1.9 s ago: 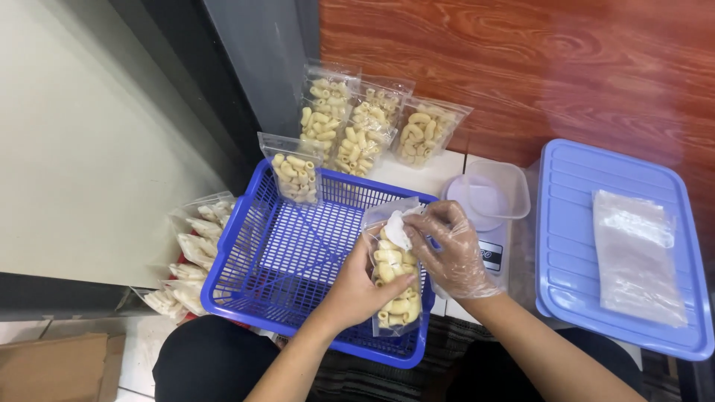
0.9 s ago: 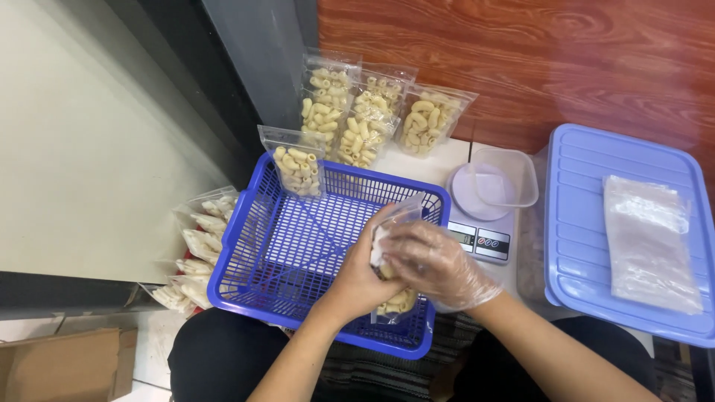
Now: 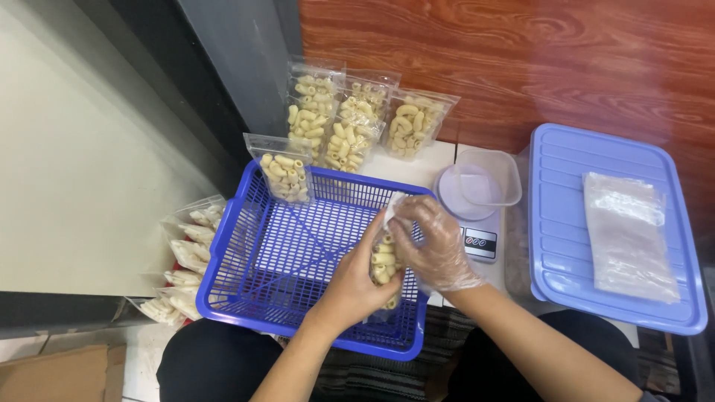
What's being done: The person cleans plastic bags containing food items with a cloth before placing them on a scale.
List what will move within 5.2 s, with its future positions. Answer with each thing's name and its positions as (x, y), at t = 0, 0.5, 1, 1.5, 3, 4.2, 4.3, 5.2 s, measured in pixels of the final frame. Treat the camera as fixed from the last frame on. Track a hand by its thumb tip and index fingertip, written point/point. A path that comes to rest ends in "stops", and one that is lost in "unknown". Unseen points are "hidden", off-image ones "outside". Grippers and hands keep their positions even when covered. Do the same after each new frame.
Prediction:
clear zip bag of macaroni snacks: (387, 262) (383, 245) (357, 232) (371, 247) (352, 216) (387, 253) (382, 246) (373, 258)
small white wiping cloth: (392, 210) (369, 258) (374, 255) (383, 222) (369, 275) (372, 234) (395, 207) (398, 228)
left hand: (403, 279)/(385, 207) (392, 276)/(374, 201) (353, 226)/(348, 203) (358, 232)/(383, 223) (351, 233)/(340, 198) (399, 267)/(394, 215) (398, 265)/(393, 212) (368, 226)/(368, 200)
right hand: (391, 221)/(393, 217) (375, 253)/(376, 246) (374, 255)/(373, 247) (384, 237)/(377, 227) (379, 273)/(373, 268) (377, 237)/(380, 227) (391, 217)/(395, 209) (382, 235)/(386, 215)

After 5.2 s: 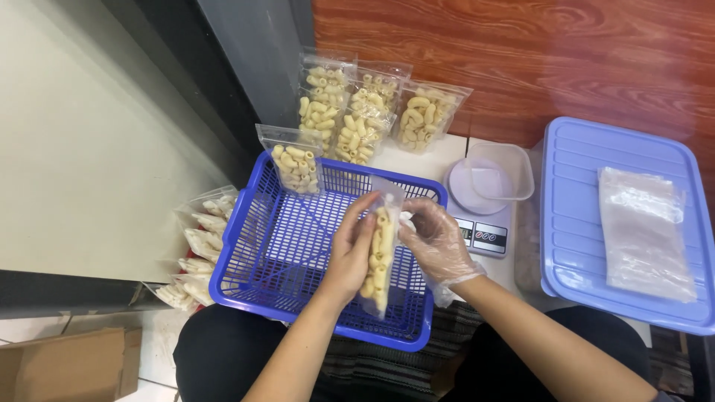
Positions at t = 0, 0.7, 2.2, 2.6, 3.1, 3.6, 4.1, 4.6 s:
clear zip bag of macaroni snacks: (381, 250) (391, 267) (369, 243) (370, 243) (359, 234) (380, 254) (369, 248) (358, 242)
small white wiping cloth: (407, 221) (390, 212) (386, 234) (383, 235) (353, 304) (400, 206) (413, 200) (440, 230)
left hand: (377, 218)/(376, 192) (408, 267)/(396, 212) (368, 244)/(357, 204) (347, 220)/(361, 202) (333, 207)/(359, 187) (391, 257)/(387, 222) (383, 253)/(370, 194) (364, 238)/(353, 200)
right hand: (390, 228)/(395, 208) (389, 223)/(392, 215) (388, 230)/(392, 224) (383, 238)/(387, 230) (367, 303)/(351, 294) (401, 214)/(397, 206) (415, 201)/(414, 194) (431, 216)/(429, 205)

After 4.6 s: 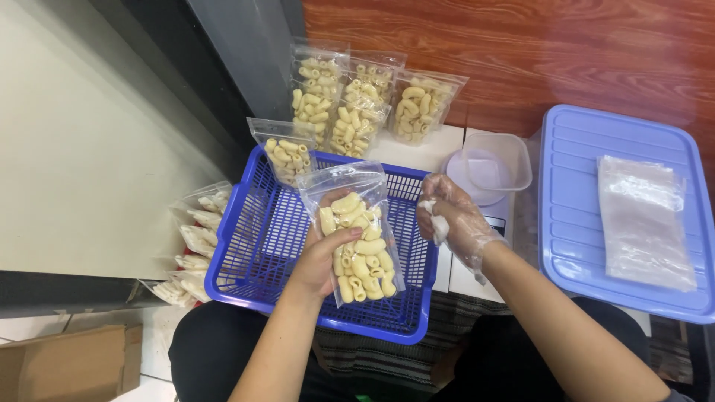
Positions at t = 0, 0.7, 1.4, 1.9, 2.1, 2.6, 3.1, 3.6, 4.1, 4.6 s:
clear zip bag of macaroni snacks: (354, 237) (400, 221) (398, 212) (548, 135) (540, 137) (490, 160) (490, 160) (490, 160) (499, 137) (450, 98)
small white wiping cloth: (437, 223) hidden hidden (647, 153) hidden hidden hidden hidden hidden hidden
left hand: (360, 233)/(349, 194) (400, 237)/(390, 244) (396, 255)/(379, 220) (375, 236)/(383, 235) (385, 242)/(372, 257) (384, 242)/(373, 200) (377, 232)/(367, 198) (352, 219)/(337, 183) (211, 203)/(173, 169) (262, 210)/(247, 180)
right hand: (427, 209)/(425, 198) (401, 214)/(410, 201) (450, 192)/(448, 186) (608, 130)/(612, 130) (592, 128)/(594, 127) (588, 163)/(557, 152) (578, 145)/(569, 150) (498, 180)/(509, 153) (531, 135)/(530, 127) (495, 134)/(494, 122)

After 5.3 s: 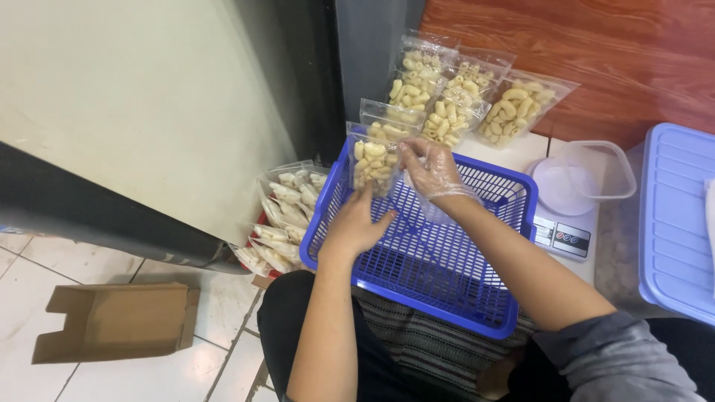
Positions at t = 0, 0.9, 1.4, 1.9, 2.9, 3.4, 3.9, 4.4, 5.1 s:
clear zip bag of macaroni snacks: (374, 161) (378, 150) (379, 165) (390, 152) (400, 158) (404, 156) (402, 155) (405, 155) (411, 155)
clear zip bag of macaroni snacks: (520, 109) (520, 109) (520, 109) (520, 109) (524, 111) (564, 88) (706, 126) (676, 153) (649, 157)
left hand: (396, 214)/(367, 184) (398, 194)/(354, 153) (396, 201)/(354, 158) (400, 189)/(374, 141) (413, 200)/(388, 154) (410, 200)/(398, 152) (409, 202)/(405, 159) (410, 203)/(406, 163) (416, 200)/(408, 162)
right hand: (402, 147)/(397, 145) (393, 185)/(400, 166) (425, 196)/(422, 184) (505, 147)/(502, 137) (557, 94)/(561, 82) (623, 65)/(623, 54) outside outside outside

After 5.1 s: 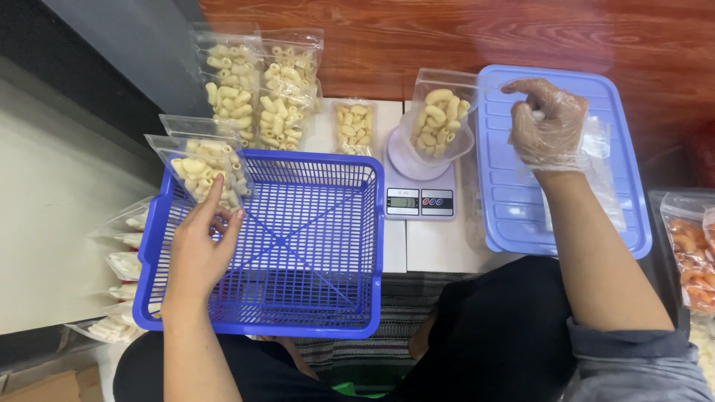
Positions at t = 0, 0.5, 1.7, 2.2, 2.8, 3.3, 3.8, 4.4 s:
clear zip bag of macaroni snacks: (440, 115) (440, 115) (347, 216) (341, 223) (335, 232) (336, 230) (326, 220) (333, 219)
small white wiping cloth: (537, 115) (518, 112) (401, 209) (365, 207) (338, 195) (338, 186) (320, 227) (337, 198)
left hand: (241, 216)/(220, 178) (240, 217)/(221, 175) (367, 247)/(334, 195) (356, 240)/(325, 197) (358, 249)/(321, 188) (359, 251)/(318, 183) (356, 248)/(316, 178) (344, 244)/(328, 180)
right hand: (524, 105)/(505, 94) (497, 103)/(503, 71) (386, 168)/(377, 171) (382, 205)/(377, 196) (346, 203)/(329, 182) (344, 194)/(340, 185) (331, 224)/(331, 214) (333, 201)/(337, 196)

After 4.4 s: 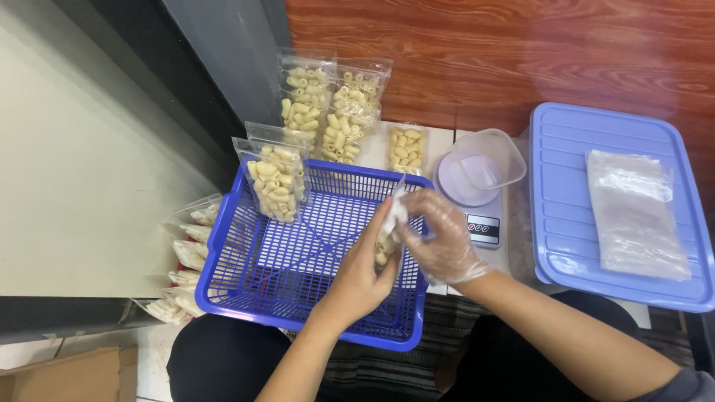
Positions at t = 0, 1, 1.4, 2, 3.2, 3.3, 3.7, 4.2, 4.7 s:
clear zip bag of macaroni snacks: (389, 234) (386, 240) (370, 255) (371, 243) (345, 237) (354, 242) (364, 247) (378, 248) (387, 237)
small white wiping cloth: (395, 216) (405, 204) (370, 247) (362, 250) (363, 294) (370, 280) (382, 250) (405, 206) (397, 235)
left hand: (395, 260)/(389, 197) (390, 264)/(386, 201) (342, 220)/(353, 192) (340, 217)/(372, 199) (332, 205)/(371, 194) (337, 209)/(371, 198) (362, 235)/(368, 221) (391, 251)/(372, 200) (396, 255)/(398, 207)
right hand: (391, 217)/(396, 213) (400, 214)/(406, 200) (381, 245)/(374, 235) (375, 254)/(367, 249) (379, 256)/(371, 249) (379, 258)/(372, 252) (385, 251)/(381, 247) (401, 214)/(402, 209) (395, 234)/(396, 230)

